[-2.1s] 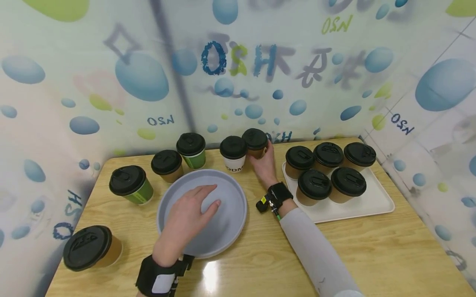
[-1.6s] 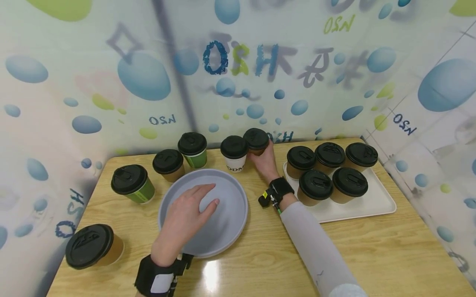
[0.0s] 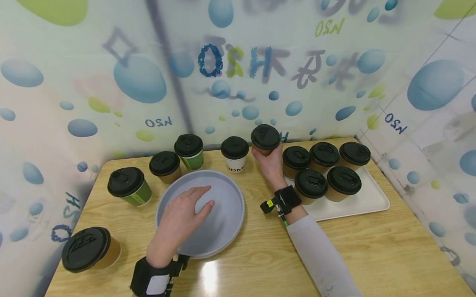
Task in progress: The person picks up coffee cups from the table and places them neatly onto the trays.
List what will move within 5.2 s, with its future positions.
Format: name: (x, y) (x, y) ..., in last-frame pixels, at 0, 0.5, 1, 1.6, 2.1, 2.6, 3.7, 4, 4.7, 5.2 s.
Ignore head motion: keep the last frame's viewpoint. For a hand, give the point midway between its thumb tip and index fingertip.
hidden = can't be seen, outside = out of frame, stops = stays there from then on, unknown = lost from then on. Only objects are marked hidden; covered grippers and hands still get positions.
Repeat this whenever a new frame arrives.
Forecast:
brown paper cup with black lid: (266, 139) (264, 139) (271, 145) (322, 153) (381, 155) (393, 169) (376, 184) stops
left hand: (208, 195) (209, 196) (209, 198) (209, 202) (211, 209) (211, 211) (210, 211) (208, 214) (226, 238) (231, 229)
right hand: (260, 143) (259, 141) (263, 148) (314, 156) (369, 159) (382, 171) (366, 185) (374, 187) (371, 196) (288, 200)

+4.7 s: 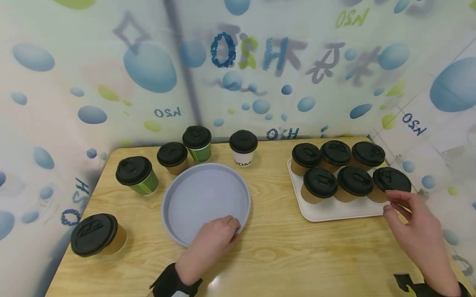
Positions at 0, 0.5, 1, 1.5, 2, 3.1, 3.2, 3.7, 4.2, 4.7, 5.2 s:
white paper cup with black lid: (243, 148) (243, 148) (243, 148) (243, 148) (244, 147) (225, 170) (224, 171) (224, 171) (219, 168) stops
left hand: (232, 233) (238, 224) (241, 221) (242, 219) (237, 231) (235, 228) (236, 227) (236, 227) (238, 224) (241, 223) (213, 208)
right hand: (384, 199) (297, 198) (258, 170) (250, 152) (242, 148) (222, 172) (222, 173) (223, 172) (243, 183) (249, 196) (246, 194)

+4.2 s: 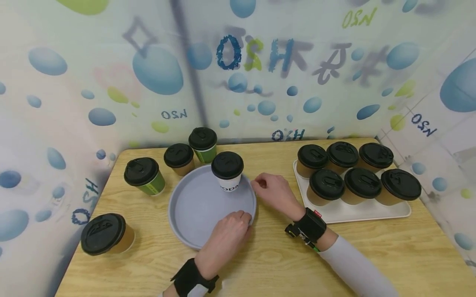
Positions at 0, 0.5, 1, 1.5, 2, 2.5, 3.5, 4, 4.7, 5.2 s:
brown paper cup with black lid: (108, 234) (108, 234) (108, 234) (108, 234) (108, 234) (114, 230) (195, 203) (228, 204) (238, 199) (239, 196)
left hand: (243, 225) (247, 224) (218, 209) (142, 196) (119, 209) (117, 217) (191, 197) (230, 206) (241, 202) (239, 202)
right hand: (248, 184) (254, 197) stops

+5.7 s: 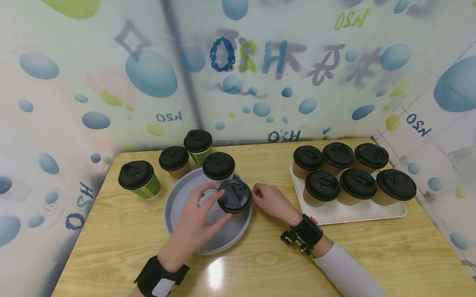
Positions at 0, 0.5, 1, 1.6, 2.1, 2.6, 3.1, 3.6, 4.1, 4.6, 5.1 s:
green paper cup with black lid: (140, 179) (140, 179) (139, 179) (139, 179) (138, 176) (173, 193) (191, 207) (203, 226) (212, 231) (217, 230) (222, 230)
left hand: (223, 203) (143, 169) (130, 171) (131, 175) (132, 174) (168, 190) (186, 205) (198, 225) (208, 229) (210, 226) (184, 203)

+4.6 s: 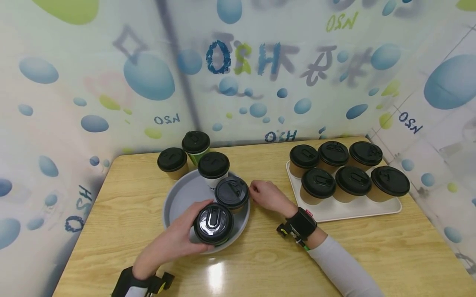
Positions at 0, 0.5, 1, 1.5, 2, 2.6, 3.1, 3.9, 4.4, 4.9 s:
green paper cup with black lid: (213, 224) (233, 206) stops
brown paper cup with black lid: (173, 163) (173, 163) (173, 163) (174, 163) (174, 162) (162, 166) (150, 173) (161, 191) (183, 214) (198, 229)
left hand: (209, 224) (182, 202) (155, 167) (166, 155) (167, 154) (153, 158) (141, 168) (155, 188) (180, 212) (198, 230)
right hand: (246, 193) (249, 193) (252, 212) (249, 219) (248, 215) (247, 202) (246, 196) (248, 202) stops

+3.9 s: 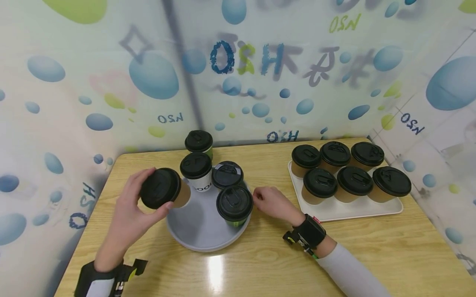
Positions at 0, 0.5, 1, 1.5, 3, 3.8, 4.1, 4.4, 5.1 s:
brown paper cup with black lid: (165, 189) (186, 212) (201, 226) (204, 227) (209, 225) stops
green paper cup with black lid: (199, 144) (199, 144) (199, 144) (199, 144) (199, 144) (199, 144) (202, 144) (201, 143) (177, 130)
left hand: (159, 186) (183, 209) (201, 227) (204, 229) (170, 146) (199, 134) (203, 138) (202, 141) (171, 124)

